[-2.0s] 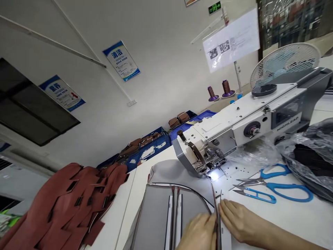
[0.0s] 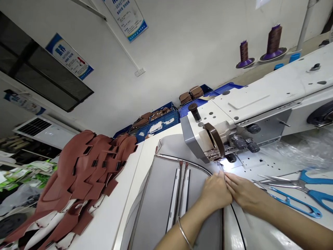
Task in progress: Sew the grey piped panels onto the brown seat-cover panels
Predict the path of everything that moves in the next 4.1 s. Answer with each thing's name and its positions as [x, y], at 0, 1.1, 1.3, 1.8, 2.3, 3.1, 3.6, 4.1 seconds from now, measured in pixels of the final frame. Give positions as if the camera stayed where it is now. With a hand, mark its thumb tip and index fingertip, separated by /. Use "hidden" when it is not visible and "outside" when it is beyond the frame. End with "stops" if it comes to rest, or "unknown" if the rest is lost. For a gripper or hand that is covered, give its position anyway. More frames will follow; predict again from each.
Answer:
grey-backed seat cover panel: [177, 194] [180, 195] [181, 191] [182, 192] [183, 190] [185, 192] [186, 185] [185, 184]
long grey strip with black edge: [237, 217] [237, 216] [236, 214] [237, 216] [239, 216] [239, 219] [238, 218] [235, 209]
left hand: [228, 190]/[226, 177] [228, 195]/[226, 178] [227, 187]/[223, 172] [227, 185]/[219, 168] [224, 180]/[220, 168] [234, 198]/[227, 177] [231, 194]/[226, 176] [229, 183]/[229, 184]
right hand: [229, 189]/[220, 181] [235, 203]/[224, 195] [234, 200]/[223, 191] [234, 198]/[224, 191] [234, 195]/[222, 188] [238, 211]/[227, 203] [237, 207]/[227, 200] [236, 203]/[229, 201]

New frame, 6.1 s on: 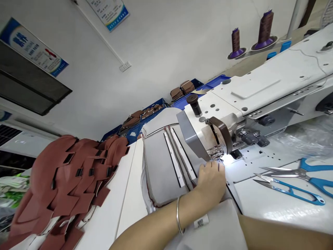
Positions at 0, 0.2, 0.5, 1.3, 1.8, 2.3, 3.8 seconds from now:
grey-backed seat cover panel: [185, 182] [187, 181] [190, 182] [188, 182] [176, 178] [174, 179] [174, 199]
long grey strip with black edge: [234, 197] [229, 191] [234, 192] [234, 193] [223, 191] [223, 191] [238, 201]
left hand: [221, 176]/[219, 171] [216, 174]/[219, 173] [224, 181]/[222, 184] [220, 172]/[220, 172] [199, 183]/[205, 176] [209, 196]/[214, 180] [231, 212]/[224, 181]

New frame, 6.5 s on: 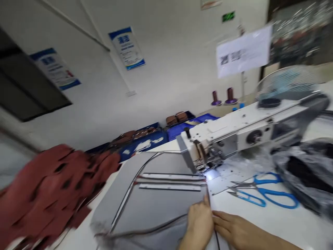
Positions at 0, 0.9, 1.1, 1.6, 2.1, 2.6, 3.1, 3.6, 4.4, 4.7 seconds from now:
grey-backed seat cover panel: [156, 200] [159, 205] [159, 202] [157, 202] [157, 204] [159, 196] [159, 199] [157, 196] [153, 194] [151, 194]
long grey strip with black edge: [212, 205] [212, 191] [211, 187] [213, 193] [214, 196] [212, 204] [213, 210] [212, 209] [218, 225] [218, 225]
left hand: [204, 214]/[206, 197] [212, 207]/[211, 194] [211, 200]/[211, 191] [207, 190]/[209, 192] [206, 197]/[211, 198] [203, 185]/[206, 188] [204, 188]/[208, 190] [201, 183]/[207, 186] unknown
right hand: [220, 242]/[211, 229] [224, 221]/[214, 220] [221, 213]/[208, 211] [219, 208]/[209, 206] [220, 219]/[213, 217] [217, 207]/[209, 203] [217, 212]/[209, 208] [213, 202]/[205, 199] unknown

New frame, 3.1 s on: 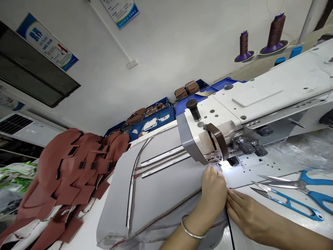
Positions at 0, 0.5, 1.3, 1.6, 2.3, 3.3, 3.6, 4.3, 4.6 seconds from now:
grey-backed seat cover panel: [161, 189] [159, 185] [155, 184] [153, 183] [162, 200] [171, 208] [172, 205] [169, 217] [176, 216]
long grey strip with black edge: [228, 208] [227, 207] [236, 235] [236, 235] [234, 212] [237, 228] [237, 221] [235, 223] [236, 212]
left hand: [216, 180]/[222, 182] [214, 172]/[221, 175] unknown
right hand: [233, 213]/[223, 205] [229, 200]/[218, 194] unknown

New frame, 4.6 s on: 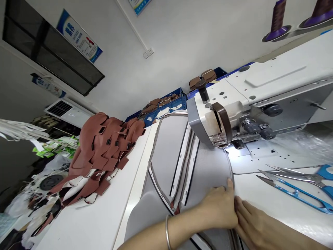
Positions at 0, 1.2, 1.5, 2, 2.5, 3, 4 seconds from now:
grey-backed seat cover panel: [180, 186] [185, 180] [184, 181] [186, 170] [185, 165] [186, 171] [183, 156]
long grey strip with black edge: [235, 191] [232, 178] [233, 178] [230, 167] [228, 161] [229, 166] [225, 156]
left hand: [233, 215]/[231, 180] [232, 191]/[225, 167] [233, 195]/[230, 175] [227, 176]/[231, 170] [241, 189]/[237, 172] [234, 207]/[226, 174] [230, 181]/[227, 162]
right hand: [241, 227]/[228, 215] [241, 198]/[231, 189] [241, 212]/[232, 204] [236, 192]/[226, 186] [234, 183]/[228, 185] [240, 189]/[230, 182] [233, 167]/[224, 162]

